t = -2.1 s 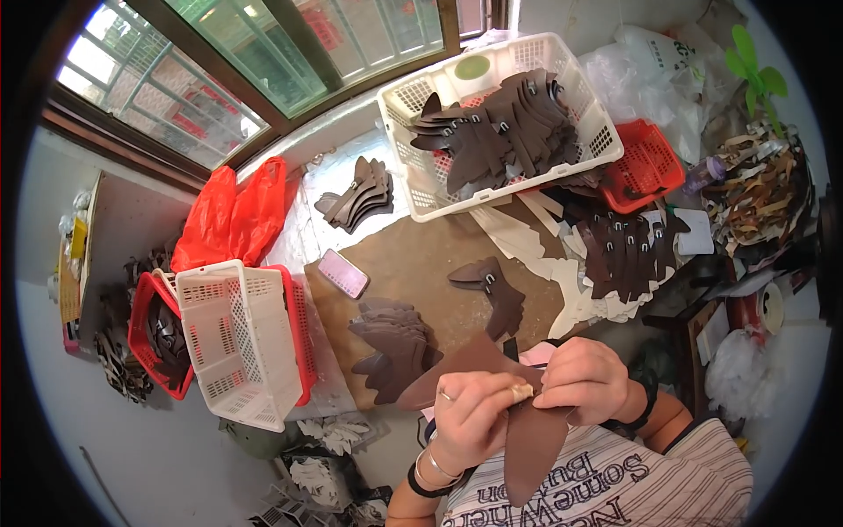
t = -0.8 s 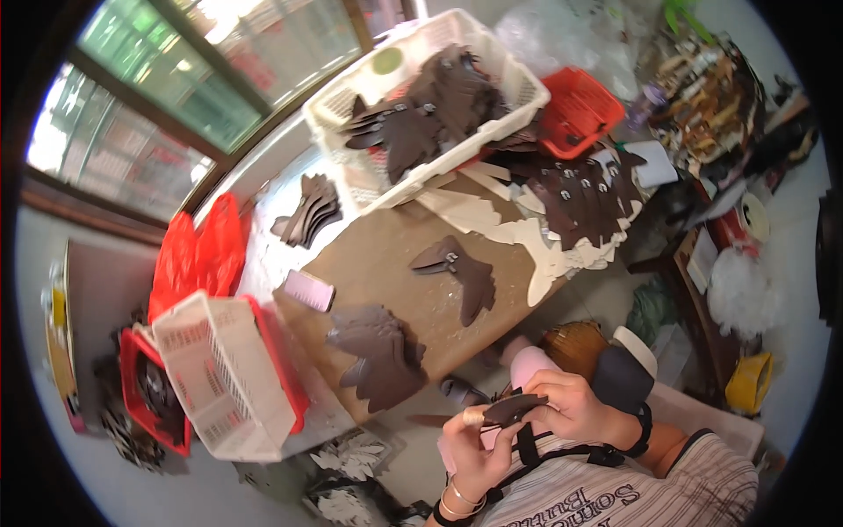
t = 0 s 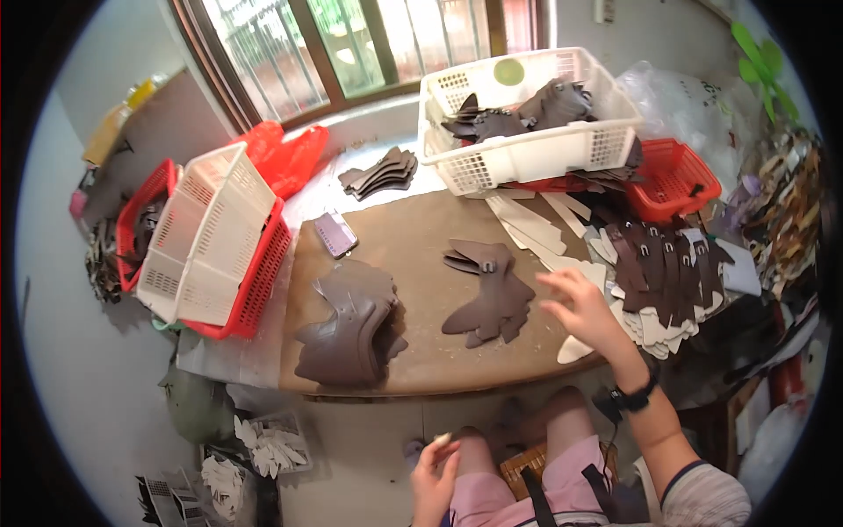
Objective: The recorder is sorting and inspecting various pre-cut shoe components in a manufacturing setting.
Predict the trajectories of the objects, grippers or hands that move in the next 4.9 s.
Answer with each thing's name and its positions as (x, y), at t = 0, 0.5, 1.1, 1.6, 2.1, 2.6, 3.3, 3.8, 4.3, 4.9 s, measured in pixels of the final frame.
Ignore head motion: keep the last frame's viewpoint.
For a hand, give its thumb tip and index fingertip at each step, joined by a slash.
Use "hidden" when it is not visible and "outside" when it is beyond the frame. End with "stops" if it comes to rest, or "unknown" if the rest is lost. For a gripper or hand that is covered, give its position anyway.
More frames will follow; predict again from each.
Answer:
brown leather shoe upper: hidden hidden hidden (352, 321) (354, 313) (359, 312) (515, 323) (527, 354) (546, 364) (540, 363)
brown leather strap with buckle: hidden hidden hidden hidden (620, 270) (604, 267) (539, 376) (538, 393) (557, 380) (549, 387)
white plastic chair: hidden (648, 485) (637, 460) (633, 433) stops
left hand: (459, 454)/(448, 439) outside (468, 439)/(454, 437) (404, 423)/(384, 411) (371, 341)/(338, 322) (373, 331)/(336, 326) (514, 352)/(510, 355) (522, 381)/(521, 377) (538, 386)/(539, 380) (543, 392)/(538, 380)
right hand: (548, 307)/(544, 282) (662, 458)/(667, 438) (631, 476)/(643, 462) (610, 417)/(611, 399) (629, 250)/(631, 249) (607, 245)/(613, 230) (563, 362)/(562, 345) (555, 374)/(556, 363) (566, 372)/(562, 363) (555, 375)/(563, 356)

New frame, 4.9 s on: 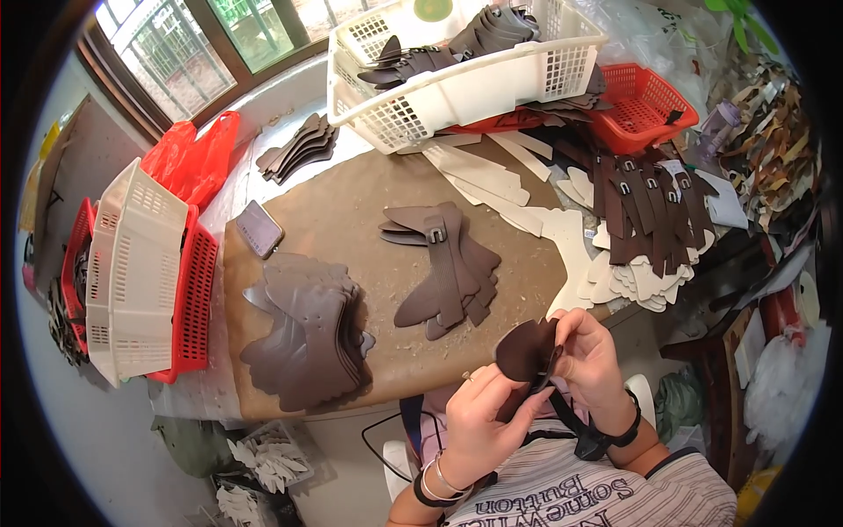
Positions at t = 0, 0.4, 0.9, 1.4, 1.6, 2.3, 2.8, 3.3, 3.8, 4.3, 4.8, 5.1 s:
brown leather shoe upper: (529, 356) (544, 379) (535, 409) (532, 414) (520, 428) (531, 438) (518, 433) (516, 422) (444, 275) stops
brown leather strap with buckle: (543, 378) (549, 385) hidden hidden hidden hidden hidden hidden (460, 274) stops
brown leather shoe upper: hidden hidden hidden hidden hidden hidden hidden (312, 330) (312, 330) (315, 310) (449, 333) (489, 341)
brown leather strap with buckle: hidden hidden hidden hidden hidden hidden hidden hidden hidden (655, 219) (514, 378) (514, 373)
left hand: (539, 392)/(530, 379) (523, 402)/(526, 389) (515, 409)/(516, 401) (518, 414)/(514, 410) (517, 418)/(508, 418) (519, 437)/(532, 419) (514, 456)/(516, 453) (519, 442)/(513, 434) (434, 295)/(375, 257) (321, 340)/(296, 334) (454, 357)/(453, 349) (482, 367)/(476, 357)
right hand: (551, 371)/(557, 343) (541, 392)/(549, 341) (533, 409)/(553, 407) (533, 406)/(547, 407) (537, 415)/(546, 404) (550, 443)/(553, 438) (544, 435)/(536, 431) (528, 419)/(532, 409) (625, 191)/(633, 180) (647, 200)/(652, 188) (520, 363)/(497, 335) (521, 360)/(520, 351)

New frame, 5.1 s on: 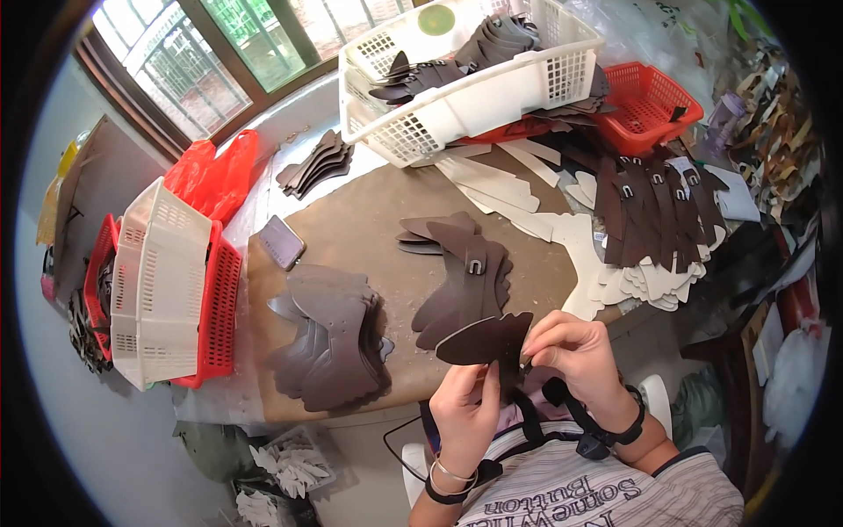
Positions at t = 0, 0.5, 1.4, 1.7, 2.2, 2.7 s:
brown leather shoe upper: (498, 343) (515, 364) (525, 359) (516, 363) (516, 380) (524, 419)
brown leather strap with buckle: (523, 373) (536, 389) (534, 381) (526, 385) (531, 399) (532, 430)
left hand: (494, 368)/(488, 359) (509, 393)/(505, 381) (514, 386)/(513, 376) (524, 393)/(515, 378) (526, 405)/(517, 395) (526, 419)/(523, 406)
right hand: (530, 361)/(529, 352) (548, 382)/(553, 369) (543, 373)/(539, 364) (536, 375)/(529, 357) (539, 390)/(539, 361) (538, 419)/(550, 398)

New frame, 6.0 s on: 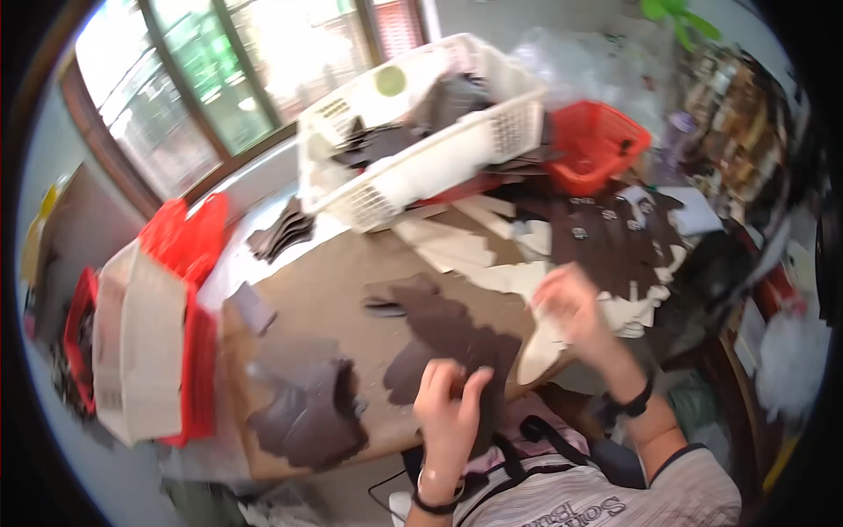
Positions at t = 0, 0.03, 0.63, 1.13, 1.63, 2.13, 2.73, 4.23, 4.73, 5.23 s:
brown leather shoe upper: (454, 353) (453, 348) (436, 340) stops
brown leather shoe upper: (306, 406) (306, 406) (311, 377) (315, 416) (475, 401) (486, 410) (474, 416) (479, 423) (486, 433) (481, 434)
brown leather strap with buckle: hidden hidden (606, 249) (550, 433) (512, 425) (521, 422) (508, 431) (510, 455) stops
left hand: (483, 371)/(465, 385) (481, 361)/(460, 363) (352, 404)/(322, 395) (341, 430)/(337, 414) (485, 439)/(482, 434) (502, 445)/(501, 433) (506, 445)/(493, 436) (486, 443)/(486, 449) (487, 453)/(485, 458) (482, 451)/(484, 458)
right hand: (544, 303)/(542, 302) (556, 280)/(556, 276) (602, 245)/(605, 224) (547, 418)/(546, 408) (515, 417)/(512, 409) (525, 408)/(519, 400) (515, 418)/(507, 412) (509, 445)/(516, 434) (522, 445)/(518, 457) (517, 443)/(518, 444)

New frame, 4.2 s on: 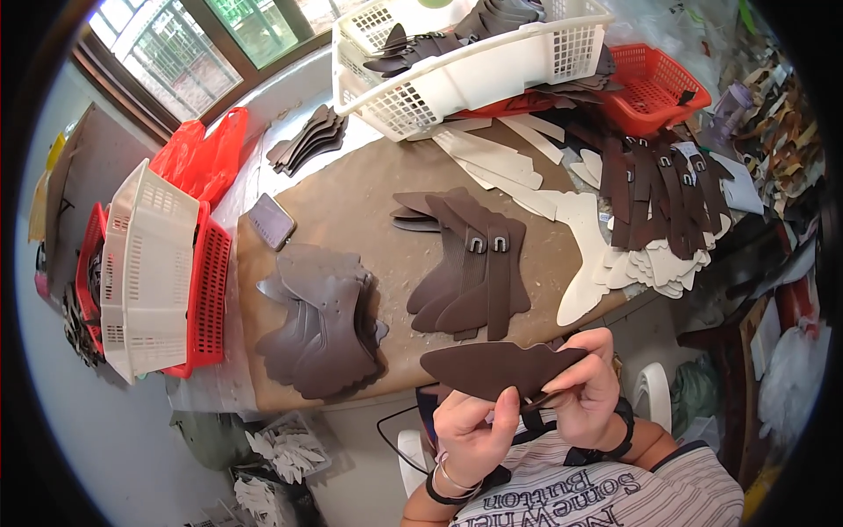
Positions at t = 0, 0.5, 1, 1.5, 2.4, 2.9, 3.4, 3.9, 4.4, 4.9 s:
brown leather shoe upper: (507, 369) (512, 381) (506, 381) (496, 433) (525, 445) (526, 449) (525, 442) (503, 386) (467, 267) (467, 267)
brown leather strap with buckle: (533, 408) (531, 419) (531, 415) hidden hidden hidden hidden hidden (477, 257) (477, 257)
brown leather shoe upper: (320, 320) (320, 320) (320, 320) (320, 320) (320, 320) (320, 320) (320, 320) (320, 320) (320, 320) (330, 301)
left hand: (511, 393)/(510, 400) (512, 406)/(509, 412) (507, 403)/(508, 411) (522, 426)/(506, 417) (519, 464)/(516, 457) (524, 467)/(519, 467) (531, 473)/(524, 480) (528, 393)/(476, 384) (425, 298)/(370, 271) (365, 330)/(331, 320)
right hand: (538, 399)/(547, 387) (549, 399)/(545, 414) (545, 396)/(548, 398) (534, 433)/(546, 404) (546, 448)/(550, 440) (544, 455)/(538, 440) (546, 467)/(545, 454) (547, 384)/(557, 362) (620, 163)/(630, 158) (644, 173)/(639, 150)

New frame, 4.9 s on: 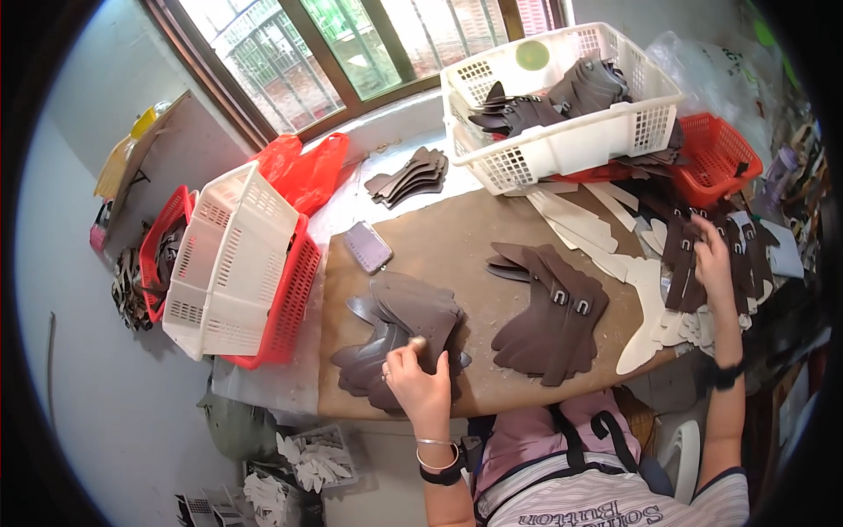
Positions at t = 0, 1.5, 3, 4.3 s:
brown leather shoe upper: (419, 327) (583, 378) (599, 396) (581, 449)
brown leather strap with buckle: (698, 263) (600, 414) (610, 414) hidden
left hand: (445, 358)/(417, 344) (573, 415)/(567, 405) (595, 437)/(594, 420) (571, 468)/(580, 461)
right hand: (700, 240)/(698, 219) (609, 416)/(615, 400) (614, 419)/(616, 402) (601, 461)/(600, 457)

